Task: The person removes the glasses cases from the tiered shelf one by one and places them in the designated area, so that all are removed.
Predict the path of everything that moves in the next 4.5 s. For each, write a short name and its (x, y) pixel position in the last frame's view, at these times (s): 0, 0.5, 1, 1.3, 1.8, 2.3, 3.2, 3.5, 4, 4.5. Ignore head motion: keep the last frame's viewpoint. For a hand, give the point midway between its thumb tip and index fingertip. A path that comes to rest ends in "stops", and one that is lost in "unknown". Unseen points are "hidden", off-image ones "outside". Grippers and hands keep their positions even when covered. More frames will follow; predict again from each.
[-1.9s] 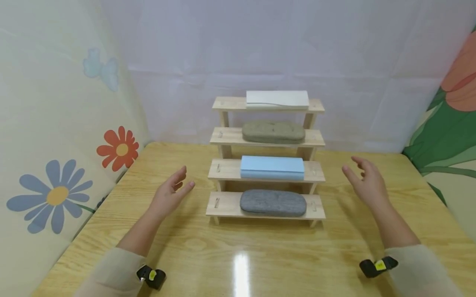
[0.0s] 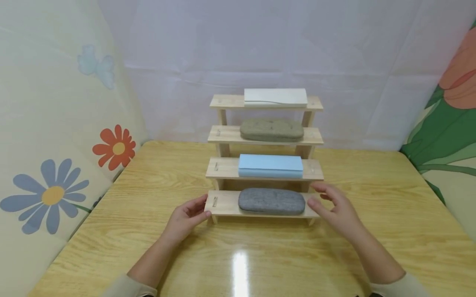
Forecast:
gray fabric glasses case: (271, 200) (271, 200) (271, 201) (272, 200) (271, 200) (277, 198) (301, 187) (312, 179) (331, 170) (354, 164)
right hand: (294, 192) (278, 199) (267, 199) (261, 200) (259, 202) (266, 200) (292, 188) (302, 181) (321, 171) (343, 164)

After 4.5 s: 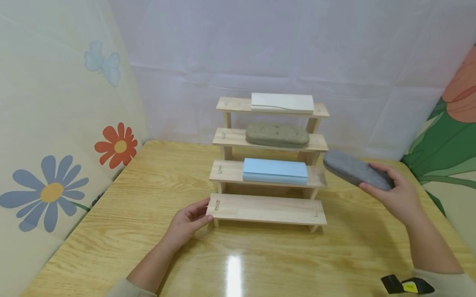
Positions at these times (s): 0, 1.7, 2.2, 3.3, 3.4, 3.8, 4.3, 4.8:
gray fabric glasses case: (358, 172) (367, 191) (367, 191) (369, 193) (370, 192) (369, 185) (368, 181) (369, 179)
right hand: (347, 172) (356, 190) (356, 191) (366, 198) (366, 196) (366, 190) (365, 185) (368, 183)

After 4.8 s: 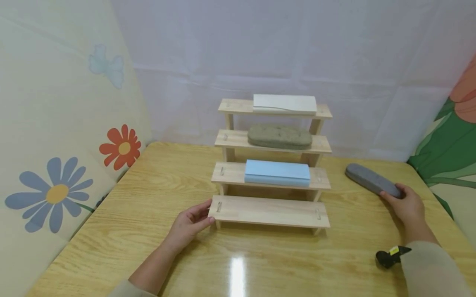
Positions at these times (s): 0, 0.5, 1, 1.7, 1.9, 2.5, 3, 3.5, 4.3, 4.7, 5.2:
right hand: (373, 185) (375, 184) (375, 183) (369, 175) (365, 174) (348, 170) (332, 171) (316, 172) (293, 173) (287, 172) (279, 170)

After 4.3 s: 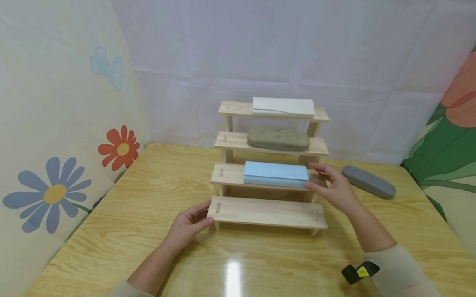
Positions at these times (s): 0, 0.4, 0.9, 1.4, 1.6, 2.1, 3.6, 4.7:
light blue glasses case: (276, 174) (276, 174) (276, 174) (276, 174) (276, 174) (276, 174) (292, 171) (317, 170)
right hand: (292, 174) (285, 173) (277, 172) (269, 173) (267, 174) (264, 175) (281, 172) (306, 171)

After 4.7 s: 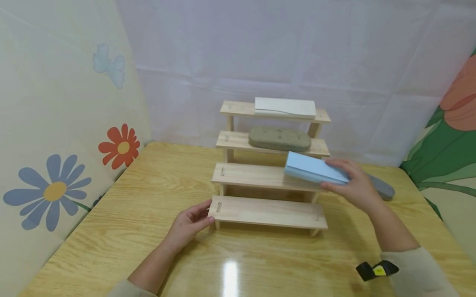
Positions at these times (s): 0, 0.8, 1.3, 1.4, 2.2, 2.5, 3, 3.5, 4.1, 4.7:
light blue glasses case: (318, 171) (338, 169) (354, 170) (358, 170) (373, 182) (372, 185) (367, 189) (363, 193) stops
right hand: (307, 171) (327, 171) (343, 172) (347, 173) (361, 183) (360, 187) (354, 191) (351, 195) (349, 197) (353, 199)

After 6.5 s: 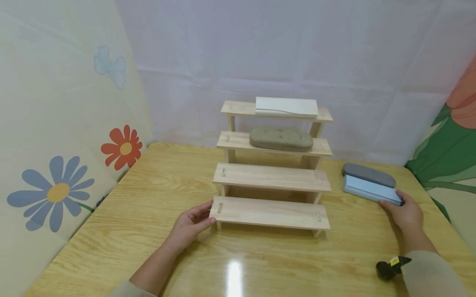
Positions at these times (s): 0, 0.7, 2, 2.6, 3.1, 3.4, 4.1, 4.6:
right hand: (374, 192) (376, 190) (351, 166) (334, 153) (318, 145) (308, 142) (286, 139) (277, 137)

